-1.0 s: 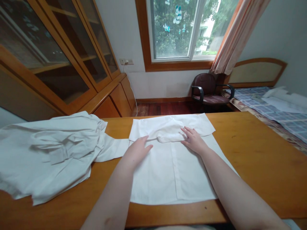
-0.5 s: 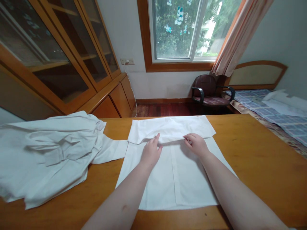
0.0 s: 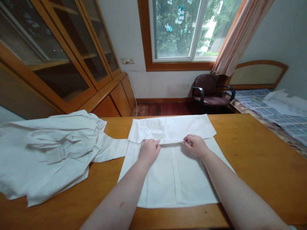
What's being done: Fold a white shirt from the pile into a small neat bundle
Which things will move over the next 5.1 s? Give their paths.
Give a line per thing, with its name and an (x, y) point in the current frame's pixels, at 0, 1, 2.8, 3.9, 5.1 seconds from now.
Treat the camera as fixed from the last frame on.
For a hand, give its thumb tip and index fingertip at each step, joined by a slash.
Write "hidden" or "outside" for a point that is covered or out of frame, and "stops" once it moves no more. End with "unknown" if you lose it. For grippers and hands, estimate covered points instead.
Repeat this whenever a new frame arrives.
left hand: (158, 145)/(160, 142) (156, 143)/(158, 139) (158, 145)/(158, 144) (150, 140)/(150, 136) (153, 130)/(150, 122)
right hand: (186, 142)/(183, 143) (217, 130)/(214, 133) (211, 125)/(209, 127) (211, 127)/(213, 128) (192, 126)/(195, 119)

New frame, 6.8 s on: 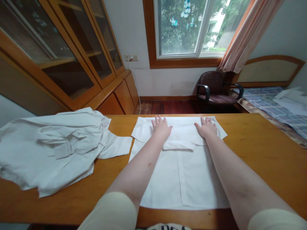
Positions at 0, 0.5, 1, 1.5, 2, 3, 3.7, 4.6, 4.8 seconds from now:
white shirt: (179, 155) (179, 155) (179, 155) (179, 155) (179, 155) (175, 154) (175, 139) (177, 142) (176, 143)
left hand: (171, 127)/(164, 119) (169, 125)/(163, 118) (153, 123)/(144, 117) (152, 122)/(143, 116) (146, 119)/(144, 115) (149, 121)/(148, 120) (139, 124)/(143, 117) (180, 174)/(184, 160) (188, 176)/(188, 158)

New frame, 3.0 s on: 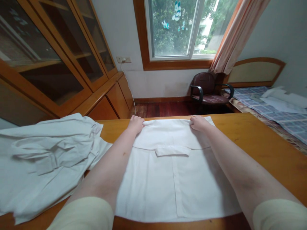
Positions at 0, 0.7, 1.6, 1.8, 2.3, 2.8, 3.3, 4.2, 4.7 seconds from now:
white shirt: (173, 159) (173, 146) (174, 147) (173, 147) (177, 151) stops
left hand: (144, 125)/(143, 123) (134, 129)/(137, 121) (179, 181)/(182, 165) (187, 181)/(186, 163) (185, 182)/(183, 167) (182, 191)/(183, 174) (169, 172)/(169, 173) (170, 164)/(171, 163) (170, 163)/(168, 147)
right hand: (193, 124)/(191, 122) (210, 119)/(206, 118) (184, 151)/(177, 144) (184, 151)/(177, 145) (187, 165)/(184, 165) (187, 171)/(187, 171) (192, 175)/(186, 172) (186, 155)/(189, 157) (180, 157)/(178, 142)

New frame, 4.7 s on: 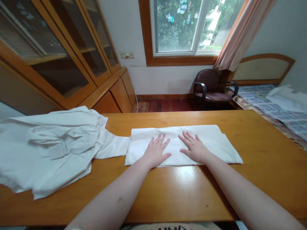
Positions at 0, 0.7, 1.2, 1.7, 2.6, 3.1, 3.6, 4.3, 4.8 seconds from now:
white shirt: (178, 144) (180, 136) stops
left hand: (171, 154)/(170, 140) (153, 137)/(150, 130) (140, 134)/(137, 139) (134, 138)/(133, 138) (155, 134)/(148, 126) (184, 134)/(179, 124) (146, 130)/(141, 123) stops
right hand: (181, 149)/(179, 136) (186, 137)/(184, 130) (218, 128)/(229, 130) (223, 130)/(226, 131) (193, 131)/(198, 124) (193, 131)/(197, 123) (193, 131)/(199, 124) (186, 125)/(190, 119) (205, 122)/(210, 117)

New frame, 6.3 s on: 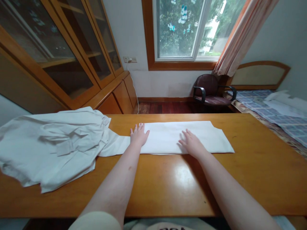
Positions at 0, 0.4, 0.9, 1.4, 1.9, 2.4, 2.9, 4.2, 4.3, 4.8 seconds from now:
left hand: (149, 130)/(144, 124) (135, 134)/(134, 135) (138, 138)/(135, 138) (139, 136)/(139, 129) (139, 133)/(139, 130) (150, 138)/(150, 129) unknown
right hand: (180, 141)/(183, 132) (165, 155)/(165, 141) (165, 154)/(164, 142) unknown

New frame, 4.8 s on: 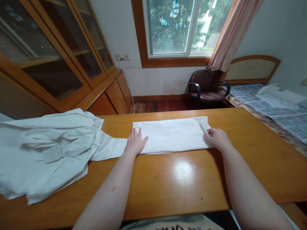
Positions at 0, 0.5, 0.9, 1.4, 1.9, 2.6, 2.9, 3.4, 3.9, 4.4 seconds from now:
right hand: (205, 134)/(208, 135) (210, 131)/(212, 134) (218, 131)/(218, 136) (221, 130)/(219, 134) (218, 135)/(223, 140) (221, 137)/(218, 135) (219, 133)/(220, 136) (219, 134)/(220, 137) unknown

